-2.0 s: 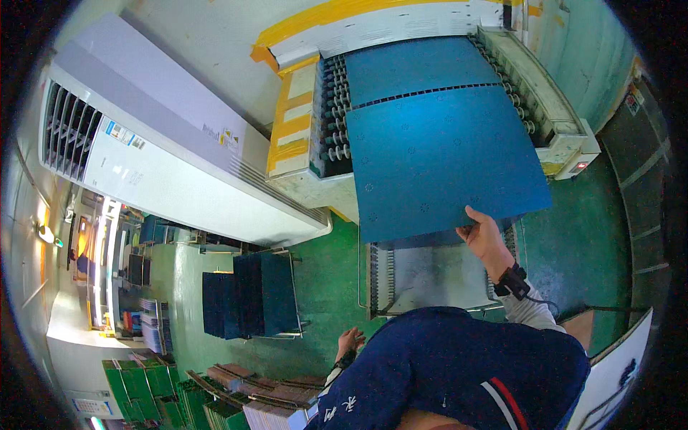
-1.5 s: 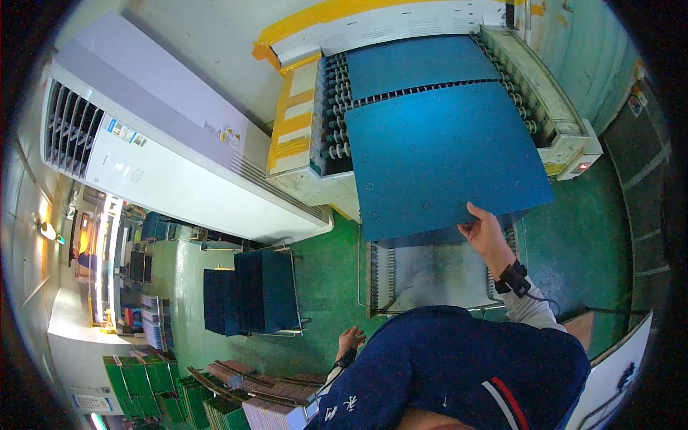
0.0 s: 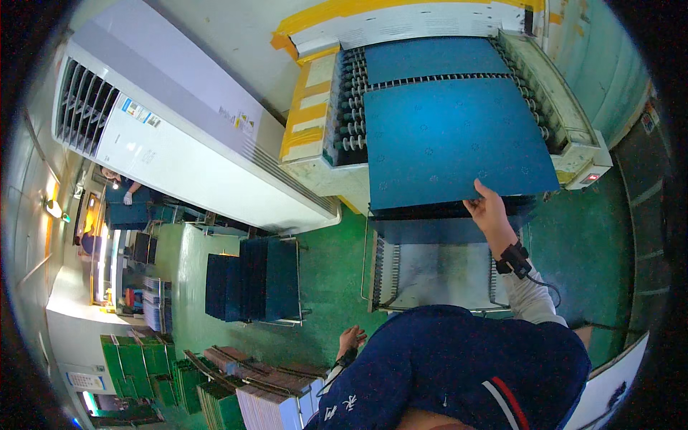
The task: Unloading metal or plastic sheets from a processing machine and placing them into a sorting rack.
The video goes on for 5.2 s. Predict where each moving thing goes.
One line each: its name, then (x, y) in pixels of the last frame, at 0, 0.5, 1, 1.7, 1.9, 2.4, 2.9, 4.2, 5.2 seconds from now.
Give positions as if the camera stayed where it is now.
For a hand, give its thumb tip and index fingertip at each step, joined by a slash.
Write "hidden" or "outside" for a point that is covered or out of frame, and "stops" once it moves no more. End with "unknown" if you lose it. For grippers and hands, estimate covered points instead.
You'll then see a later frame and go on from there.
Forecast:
blue rectangular sheet: (456, 139) (449, 138) (427, 133) stops
right hand: (480, 180)/(477, 185) (475, 177)/(476, 180) (451, 207)/(452, 204) (460, 224)/(461, 215) (460, 224)/(461, 213) (458, 225)/(460, 211) stops

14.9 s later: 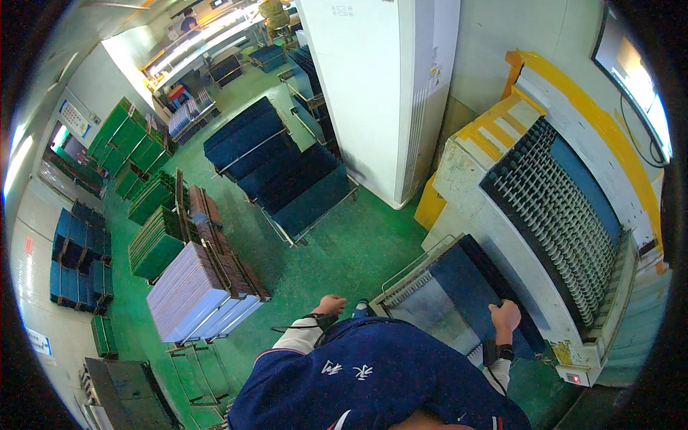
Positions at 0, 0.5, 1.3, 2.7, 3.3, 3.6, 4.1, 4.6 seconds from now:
blue rectangular sheet: (475, 295) (475, 294) (475, 294) (475, 293) (491, 301) (519, 302) (576, 244) (578, 227)
left hand: (345, 300)/(344, 302) (345, 300)/(343, 302) (345, 300)/(344, 303) (345, 301)/(343, 303) (339, 303)/(338, 303) (341, 300)/(340, 301) (343, 299)/(343, 301) (333, 307)/(332, 305)
right hand: (493, 307)/(504, 304) (493, 307)/(503, 304) (493, 307)/(503, 304) (493, 306)/(503, 303) (498, 309)/(505, 305) (533, 311)/(541, 304) (587, 312)/(587, 307) (575, 262)/(575, 264)

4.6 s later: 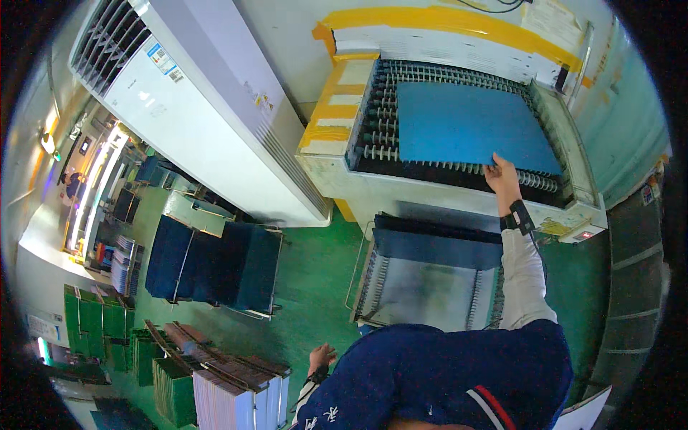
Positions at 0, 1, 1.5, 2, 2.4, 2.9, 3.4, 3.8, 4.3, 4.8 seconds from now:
blue rectangular sheet: (473, 125) (439, 117) stops
left hand: (329, 346)/(328, 344) (328, 343)/(330, 343) (308, 309)/(310, 315) outside outside outside unknown
right hand: (495, 154)/(497, 156) (450, 216)/(448, 218) (446, 244)/(447, 234) (448, 235)/(452, 227) (450, 234)/(455, 223) (450, 233)/(454, 221) (449, 234)/(453, 225) (446, 236)/(452, 228) (449, 234)/(452, 226) (453, 236)/(456, 227)

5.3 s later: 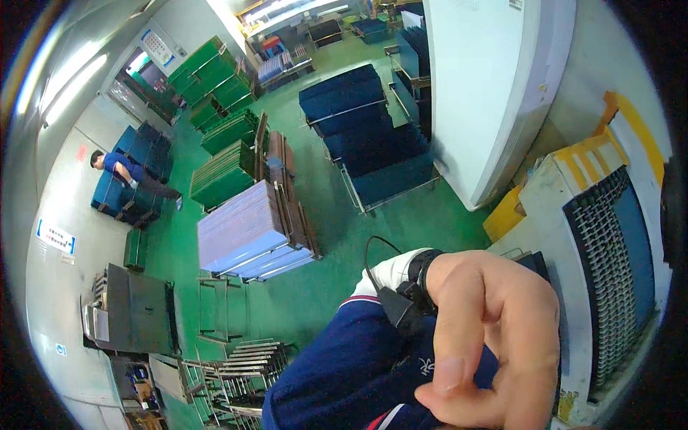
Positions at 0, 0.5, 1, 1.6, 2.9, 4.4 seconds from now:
right hand: (495, 271)/(511, 243) (425, 376)/(440, 386) (416, 365)/(431, 354) (420, 370)/(454, 345) (423, 377)/(469, 300) (416, 421)/(404, 386)

